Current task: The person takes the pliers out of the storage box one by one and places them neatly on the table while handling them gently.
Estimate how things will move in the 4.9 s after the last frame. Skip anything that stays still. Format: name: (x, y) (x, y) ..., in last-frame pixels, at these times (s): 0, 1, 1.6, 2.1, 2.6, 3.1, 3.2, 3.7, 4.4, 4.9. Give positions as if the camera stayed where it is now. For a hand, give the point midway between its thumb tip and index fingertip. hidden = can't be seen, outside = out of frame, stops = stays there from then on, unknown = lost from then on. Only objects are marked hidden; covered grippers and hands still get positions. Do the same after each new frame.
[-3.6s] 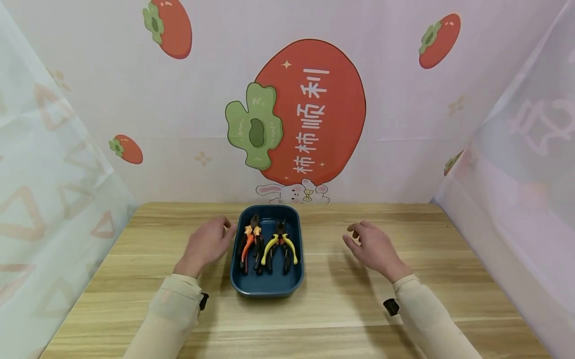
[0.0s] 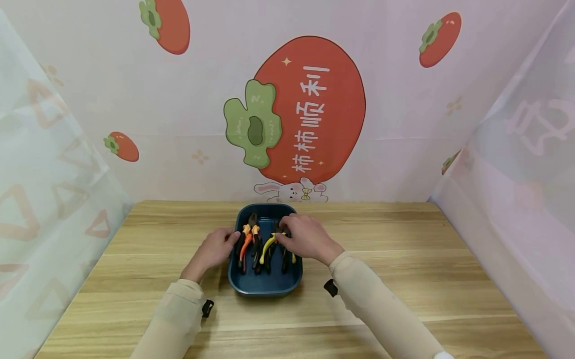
right hand: (273, 234) (263, 238) (266, 240) (265, 238) (264, 236) (265, 236) (264, 237) (263, 244) (262, 247) (258, 247)

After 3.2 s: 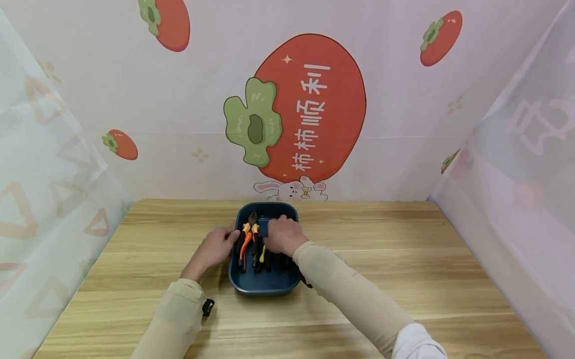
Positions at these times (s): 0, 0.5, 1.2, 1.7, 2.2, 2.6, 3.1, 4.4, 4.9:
yellow and black needle-nose pliers: (276, 241) (274, 241) (274, 242) (274, 245) (274, 245) (274, 239) (275, 235) (301, 227) (317, 227)
right hand: (264, 236) (263, 243) (262, 245) (258, 246) (258, 246) (259, 241) (261, 238) (287, 230) (305, 229)

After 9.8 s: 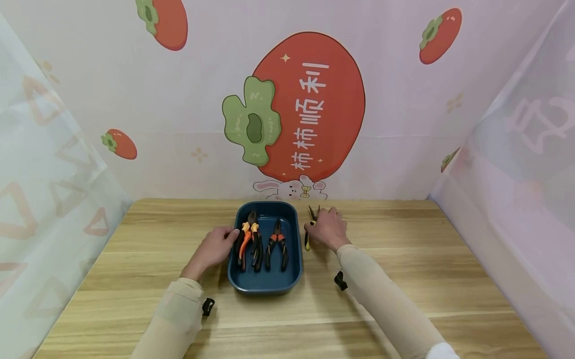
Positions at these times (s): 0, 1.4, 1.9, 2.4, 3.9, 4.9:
right hand: (308, 226) (290, 220) (281, 219) (274, 219) (260, 230) (252, 230)

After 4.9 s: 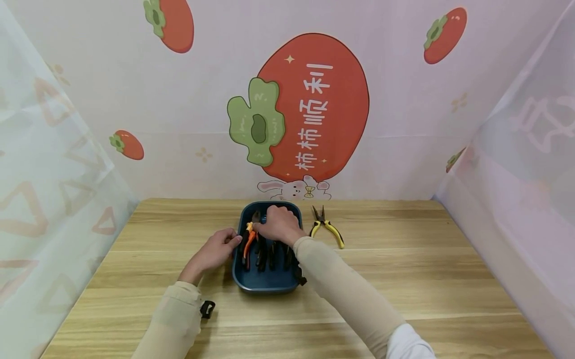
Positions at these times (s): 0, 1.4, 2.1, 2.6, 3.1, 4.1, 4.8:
right hand: (256, 230) (249, 230) (245, 231) (245, 232) (244, 233) (247, 234) (254, 229)

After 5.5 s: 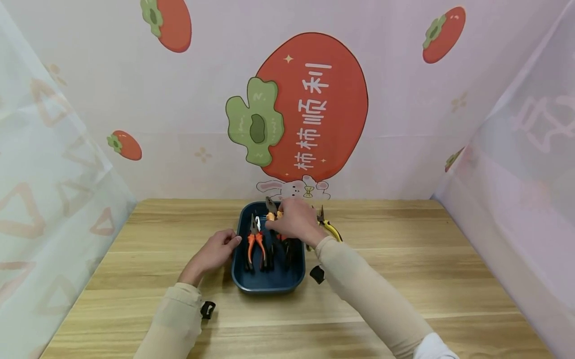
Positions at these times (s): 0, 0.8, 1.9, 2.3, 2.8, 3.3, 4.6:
black pliers with light orange collars: (277, 221) (301, 222) (333, 223) (344, 224) (349, 225) stops
right hand: (267, 225) (291, 227) (326, 226) (336, 228) (343, 229) stops

